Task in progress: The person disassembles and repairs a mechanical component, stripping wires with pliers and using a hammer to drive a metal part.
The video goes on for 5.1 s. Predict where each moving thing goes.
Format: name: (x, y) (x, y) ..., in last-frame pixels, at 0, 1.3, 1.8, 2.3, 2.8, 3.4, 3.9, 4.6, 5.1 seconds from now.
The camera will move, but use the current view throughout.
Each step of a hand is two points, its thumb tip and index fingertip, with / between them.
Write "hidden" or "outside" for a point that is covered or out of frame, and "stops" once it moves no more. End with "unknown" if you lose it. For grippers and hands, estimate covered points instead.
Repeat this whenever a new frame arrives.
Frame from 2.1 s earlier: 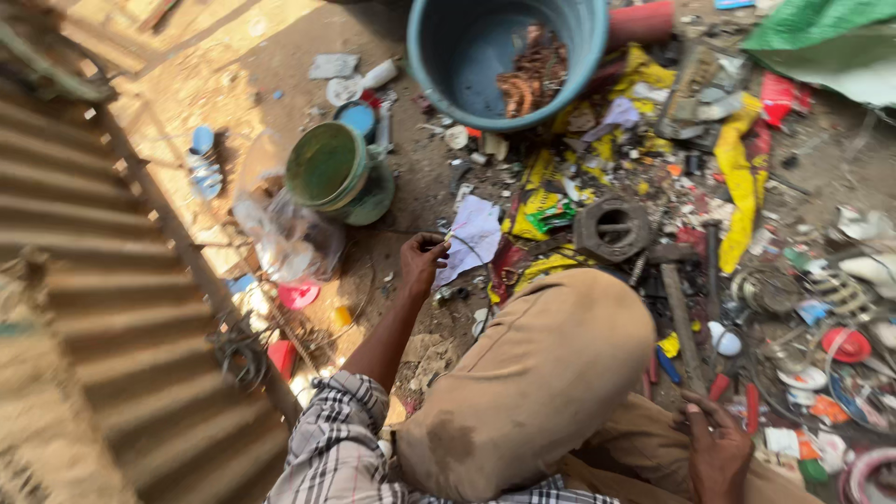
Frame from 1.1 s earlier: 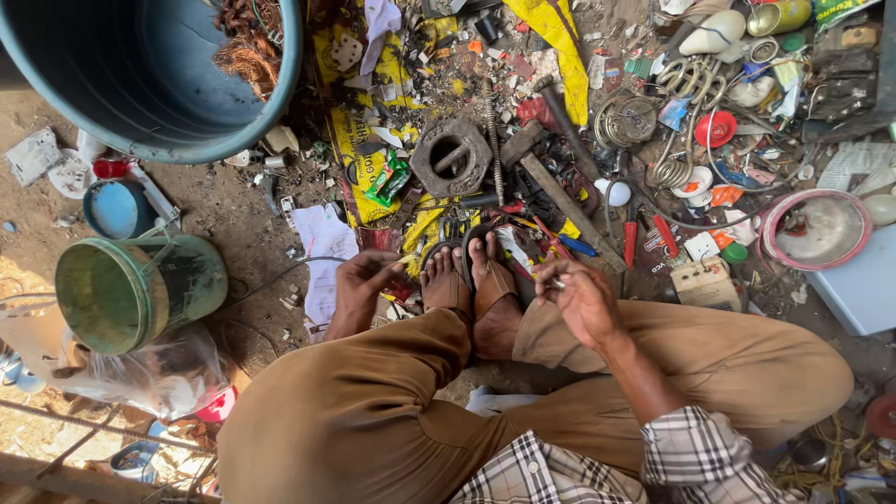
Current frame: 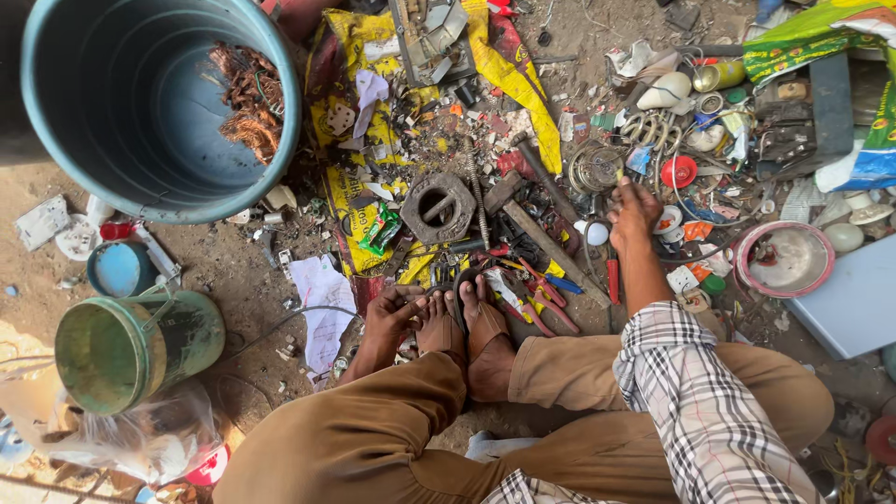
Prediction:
left hand: (422, 301)/(421, 293) (353, 267)/(381, 276) (248, 389)/(242, 376) (243, 369)/(224, 360) (229, 357)/(219, 346) unknown
right hand: (620, 165)/(618, 172) (477, 278)/(473, 274) (572, 295)/(564, 276) (563, 295)/(560, 280) (603, 344)/(584, 315) outside/(774, 484) outside (673, 277)/(666, 262) (537, 209)/(531, 189)

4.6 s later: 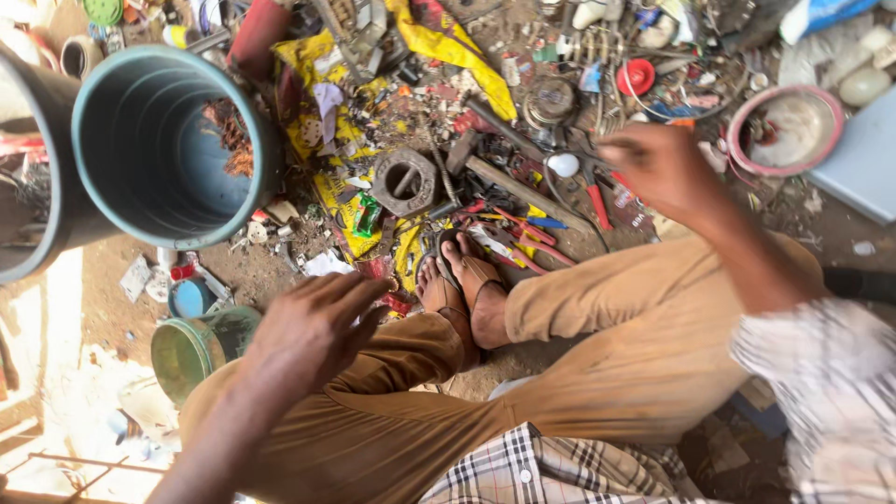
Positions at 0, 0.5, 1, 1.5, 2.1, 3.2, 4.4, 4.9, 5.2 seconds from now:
small metal component with yellow-sleeved wire: hidden hidden hidden hidden hidden (450, 269) (458, 289) (450, 283) (440, 276)
red-handled screwdriver: (532, 231) (532, 231) (532, 231) (532, 231) (532, 231) (532, 231) (532, 231) (510, 212) (508, 199)
left hand: (380, 312)/(383, 282) (341, 323)/(338, 278) (348, 330)/(349, 282) (341, 336)/(344, 274) (402, 296)/(391, 252) (431, 277)/(443, 284) (449, 296)/(466, 290) (449, 296)/(454, 284) (437, 287)/(450, 277)
right hand: (619, 158)/(610, 147) (507, 148)/(497, 131) (523, 115)/(511, 109) (524, 114)/(520, 104) (520, 163)/(525, 149) (523, 224)/(507, 211) (521, 232)/(531, 216) (520, 223)/(528, 212) (525, 217)/(531, 205)

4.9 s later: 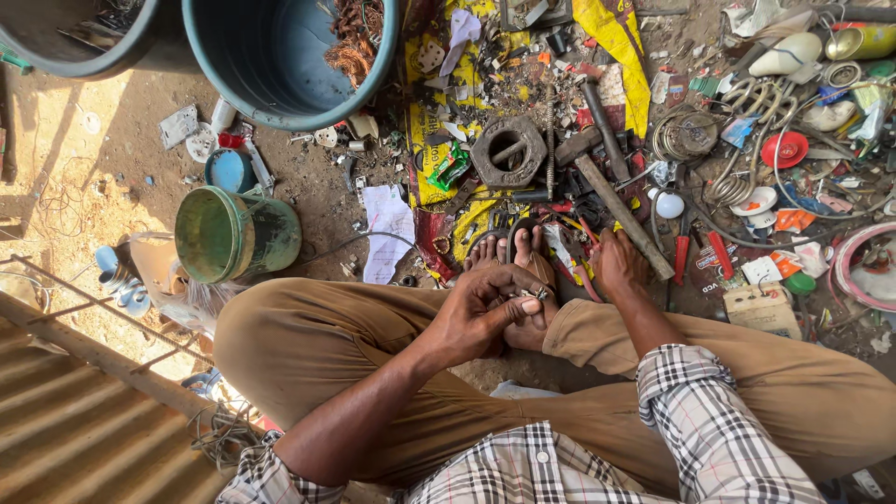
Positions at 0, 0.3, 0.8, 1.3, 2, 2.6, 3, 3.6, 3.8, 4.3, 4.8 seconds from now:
small metal component with yellow-sleeved wire: (539, 294) (535, 284) (541, 307) (546, 324) (546, 329) (528, 282) (529, 282) (532, 280) (536, 280) (545, 295) (548, 303)
red-handled screwdriver: (589, 234) (601, 224) (630, 348) (613, 348) (601, 334) (604, 235) (604, 244) stops
pink-handled pliers: (580, 269) (580, 269) (580, 269) (580, 269) (580, 269) (580, 269) (580, 269) (576, 257) (596, 271) (593, 339) (603, 343)
left hand: (534, 307)/(540, 296) (530, 296)/(543, 289) (537, 318)/(542, 302) (532, 330)/(544, 318) (522, 337)/(541, 323) (523, 291)/(527, 288) (527, 290)/(528, 294) (523, 281)/(527, 284) (526, 290)/(521, 290) (521, 309)/(525, 296) (517, 326)/(532, 301)
right hand: (590, 247)/(602, 240) (607, 248)/(617, 239) (660, 385)/(654, 354) (644, 387)/(637, 359) (642, 384)/(637, 353) (600, 265)/(617, 263) (588, 263)/(600, 268) (584, 279)/(596, 276) (608, 316)/(601, 303) (602, 392)/(574, 363) (626, 381)/(596, 356)

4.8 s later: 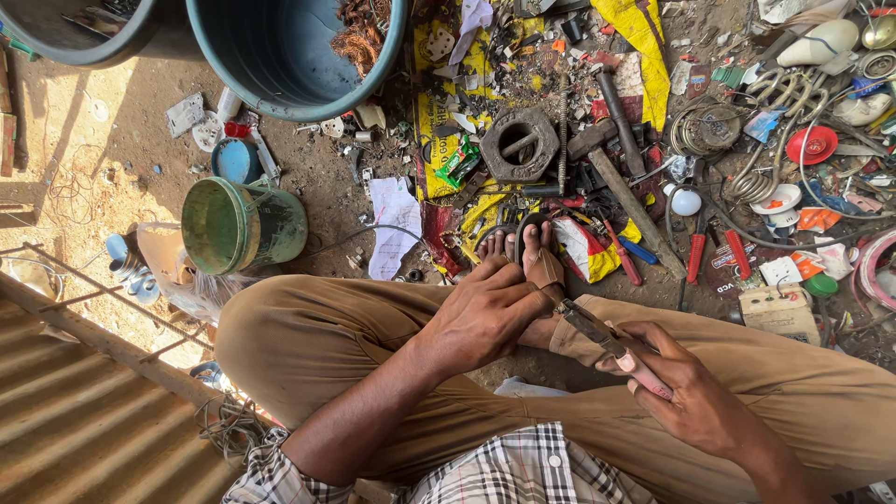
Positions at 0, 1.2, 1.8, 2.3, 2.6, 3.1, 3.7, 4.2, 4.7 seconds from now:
small metal component with yellow-sleeved wire: (559, 307) (559, 315) (557, 313) (549, 310) (550, 309) (548, 291) (550, 294) (588, 320) (591, 331)
pink-handled pliers: (616, 350) (623, 356) (617, 352) (612, 337) (613, 336) (613, 316) (614, 318) (650, 337) (660, 340)
left hand: (526, 329)/(543, 304) (534, 328)/(547, 311) (535, 325)/(546, 310) (531, 323)/(553, 301) (533, 320)/(550, 303) (534, 301)/(543, 286) (547, 296)/(538, 304) (562, 330)/(570, 307) (561, 344)/(568, 328)
right hand: (638, 386)/(607, 359) (644, 393)/(627, 367) (629, 384)/(626, 358) (638, 371)/(641, 336) (642, 359)/(640, 322) (646, 336)/(649, 303) (648, 335)/(651, 301) (685, 344)/(690, 310) (670, 345)/(709, 315)

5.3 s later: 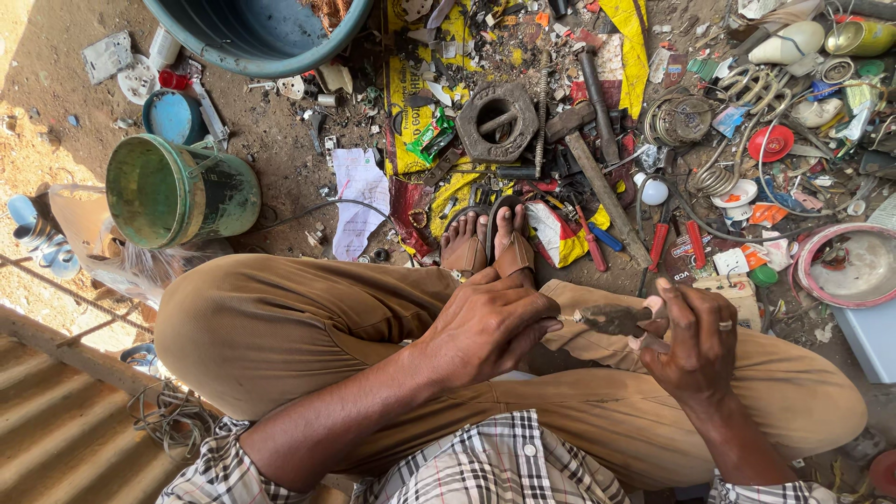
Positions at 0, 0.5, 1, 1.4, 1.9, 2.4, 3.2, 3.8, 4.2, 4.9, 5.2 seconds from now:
small metal component with yellow-sleeved wire: (567, 318) (555, 280) (558, 280) (505, 290) (522, 288) (558, 319) (554, 313) (553, 308) (554, 318) (561, 326) (553, 297)
pink-handled pliers: (627, 322) (575, 257) (560, 252) (568, 260) stops
left hand: (543, 329)/(548, 310) (537, 288)/(550, 297) (527, 284)/(559, 285) (507, 252)/(540, 243) (512, 252)/(501, 214) (523, 315)/(536, 298) (543, 311)/(543, 300) (540, 314)/(538, 309) (541, 318)/(541, 316) (534, 322)/(544, 313) (549, 307)/(552, 306)
right hand: (637, 325)/(663, 284) (605, 284)/(593, 261) (581, 280)/(578, 250) (553, 302)/(534, 289) (532, 337)/(516, 335) (583, 331)/(556, 336) (557, 327)/(560, 337) (555, 314)/(561, 315) (553, 328)/(553, 340) (567, 309)/(562, 336) (564, 302)/(562, 321)

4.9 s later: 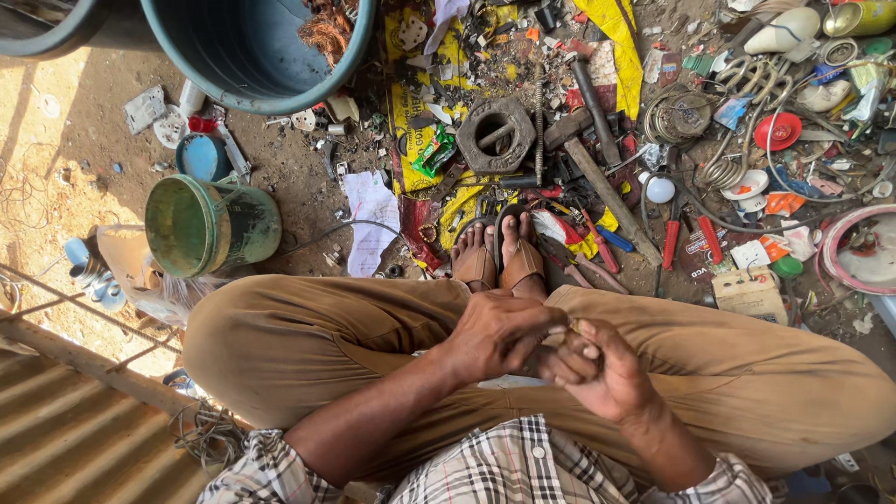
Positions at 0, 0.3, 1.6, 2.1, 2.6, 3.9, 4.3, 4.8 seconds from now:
small metal component with yellow-sleeved wire: (568, 328) (559, 299) (574, 304) (600, 319) (592, 326) (605, 286) hidden hidden
left hand: (540, 325)/(549, 315) (555, 309)/(558, 309) (542, 302)/(558, 288) (513, 260)/(529, 253) (510, 267)/(516, 251) (530, 309)/(534, 301) (520, 292)/(526, 282) (524, 274)/(526, 279)
right hand: (575, 311)/(572, 338) (571, 303)/(571, 323) (582, 334)/(562, 298) (564, 323)/(568, 318) (559, 317)/(562, 296) (584, 278)/(584, 273) (571, 239)/(567, 225) (592, 260)/(594, 256)

